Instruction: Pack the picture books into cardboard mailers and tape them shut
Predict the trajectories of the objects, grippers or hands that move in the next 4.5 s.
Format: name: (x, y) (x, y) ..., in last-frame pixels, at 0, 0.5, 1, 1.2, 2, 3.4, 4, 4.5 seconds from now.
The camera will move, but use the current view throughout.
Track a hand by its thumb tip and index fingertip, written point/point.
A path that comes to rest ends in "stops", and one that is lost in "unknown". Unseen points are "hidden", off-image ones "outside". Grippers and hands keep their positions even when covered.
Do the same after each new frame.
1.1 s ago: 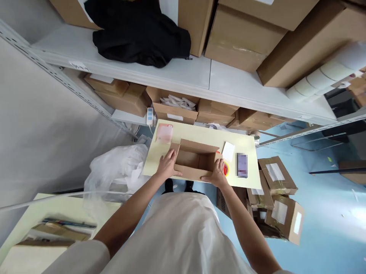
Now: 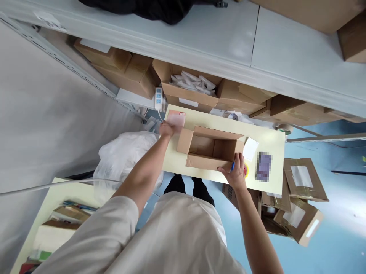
pink picture book: (176, 121) (189, 129) (210, 140) (211, 147) (208, 149) hidden hidden hidden
orange and blue tape dispenser: (243, 168) (243, 168) (243, 168) (243, 168) (243, 168) (243, 168) (239, 164) (237, 162)
right hand: (220, 166)/(237, 152) (219, 165)/(236, 152) (220, 163)/(233, 148) (219, 164)/(233, 149) (240, 158)/(244, 149) (230, 156)/(227, 141) (229, 169)/(237, 162) unknown

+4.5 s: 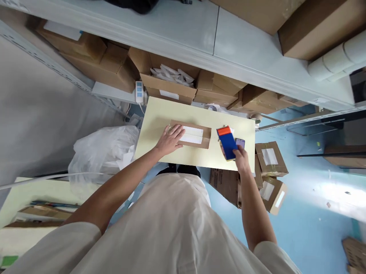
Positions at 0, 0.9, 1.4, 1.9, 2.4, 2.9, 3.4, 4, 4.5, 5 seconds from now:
small brown cardboard mailer box: (190, 135) (187, 139) (187, 139) (187, 137) (193, 136) (201, 134) (200, 130) (194, 132) (188, 135) (183, 138)
orange and blue tape dispenser: (213, 144) (205, 136) (209, 139) (208, 138) (211, 137) (224, 141) (223, 141) (217, 142) (218, 150) (219, 153)
left hand: (182, 146)/(186, 131) (192, 129)/(193, 131) (163, 131)/(162, 132) (167, 130)/(166, 127) (185, 149)/(184, 120) (196, 150)/(192, 122) (205, 152)/(203, 127) (210, 150)/(209, 133) unknown

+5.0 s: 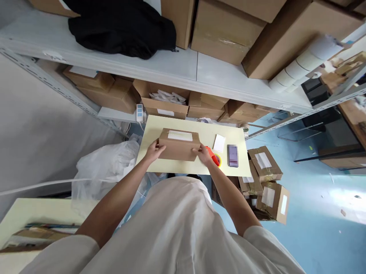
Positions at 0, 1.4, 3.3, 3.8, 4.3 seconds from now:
small brown cardboard mailer box: (179, 145) (188, 137) (183, 143) (182, 140) (186, 139)
orange and blue tape dispenser: (213, 157) (211, 150) (192, 168) (198, 157) (201, 145)
left hand: (166, 147)/(163, 140) (193, 144)/(194, 138) (184, 145)/(181, 142) (181, 140)/(177, 135) (191, 143)/(191, 132)
right hand: (193, 150)/(194, 142) (205, 158)/(206, 155) (191, 165)/(186, 168) (199, 154)/(192, 156) (201, 141)/(198, 144)

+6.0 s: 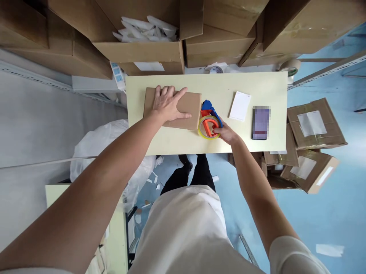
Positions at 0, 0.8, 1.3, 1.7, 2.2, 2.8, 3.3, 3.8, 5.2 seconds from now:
small brown cardboard mailer box: (172, 109) (174, 112) (174, 112) (171, 110) (170, 108) (168, 110) (169, 113) (173, 118) (186, 124)
orange and blue tape dispenser: (210, 120) (201, 117) (202, 135) (205, 125) (211, 111) (214, 146) (215, 154) hidden outside
left hand: (189, 116)/(185, 88) (187, 118)/(175, 91) (190, 117)/(186, 90) (190, 114)/(184, 86) (181, 122)/(163, 93) (190, 122)/(184, 90) (180, 117)/(172, 91) (163, 128)/(145, 113) (159, 128)/(159, 124)
right hand: (212, 131)/(209, 114) (205, 122)/(205, 108) (207, 144)/(206, 125) unknown

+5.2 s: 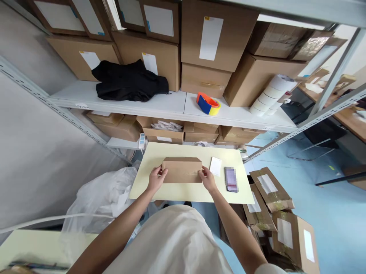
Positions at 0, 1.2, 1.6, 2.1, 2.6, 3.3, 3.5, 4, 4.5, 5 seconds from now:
white adhesive label: hidden hidden hidden hidden hidden (209, 156) (209, 157) (209, 154) (204, 160) (181, 167)
left hand: (166, 171)/(165, 169) (209, 164)/(212, 161) (210, 165)/(210, 163) (214, 164)/(210, 166) (213, 163)/(211, 160) (220, 163)/(222, 162) (219, 163)/(219, 164) (217, 154)/(216, 156) (198, 162)/(196, 162) (167, 179)/(168, 181)
right hand: (199, 173)/(199, 167) (214, 176)/(214, 167) (217, 178)/(213, 173) (218, 171)/(216, 174) (216, 174)/(213, 177) (215, 166)/(215, 168) (217, 166)/(216, 169) (213, 176)/(213, 171) (213, 162)/(218, 153) (176, 183)/(170, 179)

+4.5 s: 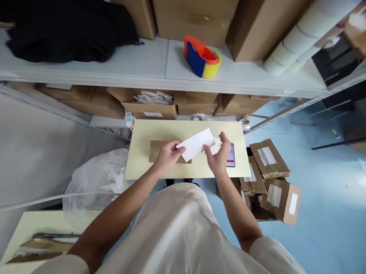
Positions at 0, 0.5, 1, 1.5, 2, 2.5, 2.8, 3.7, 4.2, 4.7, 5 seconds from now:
white adhesive label: (196, 145) (159, 163) (136, 184) (133, 183) (123, 185) (131, 177) (140, 167) (194, 141) (174, 147) (170, 168) (168, 170)
label backing paper: hidden hidden hidden hidden hidden hidden (126, 151) (146, 94) hidden hidden hidden
left hand: (187, 147)/(185, 147) (138, 183)/(145, 180) (136, 195)/(141, 195) (136, 194)/(142, 195) (128, 200)/(134, 203) (132, 192)/(131, 197) (128, 167)/(126, 172) (152, 92)/(152, 91) (173, 160)/(175, 158) (154, 168)/(155, 169) (155, 170)/(154, 164)
right hand: (206, 147)/(214, 135) (156, 181)/(147, 177) (140, 195)/(134, 192) (137, 198)/(132, 194) (131, 205)/(127, 199) (134, 194)/(139, 191) (148, 172)/(156, 172) (201, 145)/(203, 148) (175, 154)/(176, 154) (186, 166)/(190, 162) (181, 170)/(184, 170)

